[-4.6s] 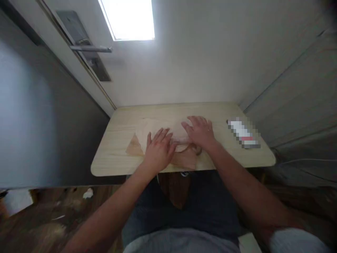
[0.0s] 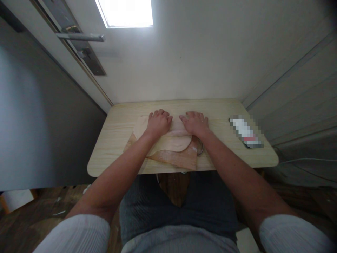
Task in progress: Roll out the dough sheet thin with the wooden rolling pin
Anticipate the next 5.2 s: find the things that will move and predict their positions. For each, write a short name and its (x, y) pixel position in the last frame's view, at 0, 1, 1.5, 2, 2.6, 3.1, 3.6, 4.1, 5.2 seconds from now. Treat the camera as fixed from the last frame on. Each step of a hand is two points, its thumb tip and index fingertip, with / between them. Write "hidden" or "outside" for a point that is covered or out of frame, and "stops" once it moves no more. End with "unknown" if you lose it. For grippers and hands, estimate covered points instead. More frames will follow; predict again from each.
right hand: (181, 117)/(186, 115) (181, 118)/(187, 116) (180, 119)/(187, 116) (180, 120)/(187, 116) (180, 120)/(186, 117) (181, 120)/(187, 117) (181, 121)/(187, 117) (182, 122)/(186, 118) (183, 124)/(187, 119)

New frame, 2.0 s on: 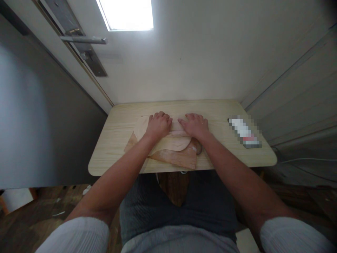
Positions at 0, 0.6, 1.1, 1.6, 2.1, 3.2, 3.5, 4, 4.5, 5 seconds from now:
left hand: (171, 118)/(169, 121) (171, 119)/(169, 121) (171, 120)/(169, 122) (171, 120)/(169, 121) (171, 121)/(169, 122) (171, 123)/(170, 122) (172, 124)/(170, 122) (171, 125)/(171, 123) (172, 127)/(172, 122) (172, 128)/(172, 123)
right hand: (180, 120)/(186, 117) (180, 120)/(186, 117) (181, 121)/(186, 117) (181, 121)/(186, 117) (181, 122)/(186, 118) (183, 124)/(186, 119) (183, 125)/(186, 119) (183, 126)/(187, 120) stops

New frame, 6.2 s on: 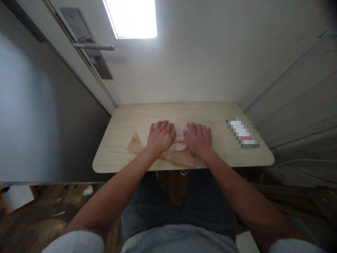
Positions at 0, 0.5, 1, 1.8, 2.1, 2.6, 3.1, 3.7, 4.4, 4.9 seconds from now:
wooden rolling pin: (179, 139) (179, 141) (179, 142) (179, 143) (179, 144) (180, 145) (180, 146) (180, 148) (181, 148) (177, 147)
pale dough sheet: (164, 136) (164, 136) (164, 135) (164, 135) (164, 135) (164, 136) (164, 136) (165, 135) (164, 133) (168, 130)
left hand: (174, 131)/(173, 126) (175, 133)/(174, 128) (175, 134)/(175, 129) (177, 137)/(178, 133) (177, 139)/(178, 134) (178, 142)/(179, 137) (178, 145)/(179, 139) (178, 149)/(179, 142) (176, 149)/(177, 143) (168, 141)/(168, 140)
right hand: (186, 131)/(188, 126) (186, 133)/(188, 127) (186, 134)/(188, 127) (186, 138)/(187, 132) (187, 139)/(188, 133) (187, 144)/(191, 133) (187, 148)/(192, 136) (186, 153)/(193, 139) (193, 152)/(192, 145) (189, 155)/(188, 150)

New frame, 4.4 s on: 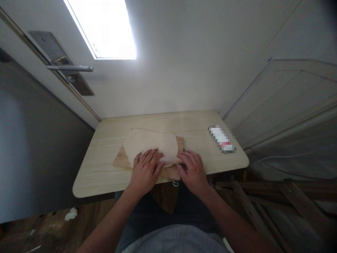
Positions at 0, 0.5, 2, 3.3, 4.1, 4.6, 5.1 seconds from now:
wooden rolling pin: (168, 160) (163, 160) (147, 137) (150, 144) (154, 152) (155, 142) (164, 135)
left hand: (163, 163)/(164, 155) (154, 155)/(155, 154) (136, 129)/(136, 127) (144, 142)/(143, 135) (146, 163)/(147, 152) (136, 148)/(131, 135) (150, 160)/(146, 148)
right hand: (179, 164)/(177, 157) (175, 167)/(174, 162) (147, 125)/(147, 120) (153, 137)/(155, 129) (158, 159)/(159, 147) (167, 147)/(166, 142) (174, 141)/(174, 137)

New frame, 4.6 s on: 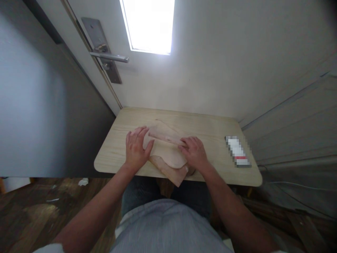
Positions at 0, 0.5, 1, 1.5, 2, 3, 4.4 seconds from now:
wooden rolling pin: (170, 139) (179, 134) (167, 133) (167, 133) (167, 133) (167, 140) (169, 134)
left hand: (152, 141)/(150, 129) (162, 155)/(159, 143) (163, 160)/(162, 149) (157, 156)/(158, 152) (163, 118)/(162, 115) (164, 130)/(163, 123) (166, 122)/(166, 116)
right hand: (180, 147)/(180, 142) (187, 142)/(188, 139) (177, 138)/(177, 135) (176, 130)/(176, 128) (174, 127)/(175, 121) (172, 137)/(176, 129) (173, 122)/(177, 117)

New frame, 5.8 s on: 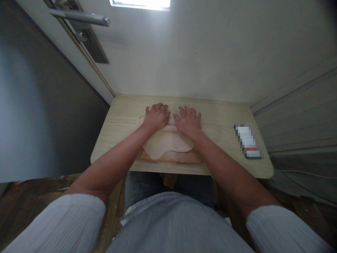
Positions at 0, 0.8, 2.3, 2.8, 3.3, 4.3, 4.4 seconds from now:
wooden rolling pin: (171, 128) (171, 131) (171, 137) (171, 142) (171, 151) (175, 153) (179, 148)
left hand: (169, 113)/(168, 107) (169, 117)/(168, 111) (168, 129)/(167, 120) (167, 140)/(167, 128) (166, 157)/(167, 142) (164, 156)/(165, 149) (169, 152)/(170, 145)
right hand: (176, 115)/(180, 108) (175, 119)/(180, 112) (174, 133)/(178, 123) (169, 148)/(180, 131) (170, 166)/(180, 147) (186, 159)/(186, 152) (190, 155)/(190, 149)

